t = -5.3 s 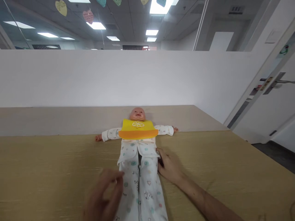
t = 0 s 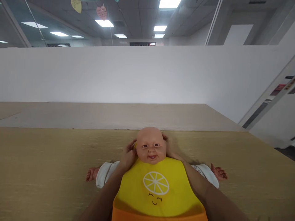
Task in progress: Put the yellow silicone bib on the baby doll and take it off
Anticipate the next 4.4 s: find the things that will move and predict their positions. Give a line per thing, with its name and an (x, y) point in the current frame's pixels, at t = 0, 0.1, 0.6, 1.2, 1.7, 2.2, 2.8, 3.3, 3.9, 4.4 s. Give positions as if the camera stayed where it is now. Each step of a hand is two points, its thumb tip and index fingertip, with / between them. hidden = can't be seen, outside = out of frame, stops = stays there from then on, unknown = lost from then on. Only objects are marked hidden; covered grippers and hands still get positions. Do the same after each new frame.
yellow silicone bib: (157, 192) (157, 191) (156, 192) (156, 191) (156, 191) (156, 188) (156, 188) (213, 194) (211, 124) (218, 149)
left hand: (140, 150)/(141, 139) (140, 151)/(142, 139) (142, 150)/(146, 143) (142, 150)/(146, 146) (141, 151)/(145, 152) (140, 141)/(135, 131) (134, 138)/(135, 133) (135, 149)/(139, 147) stops

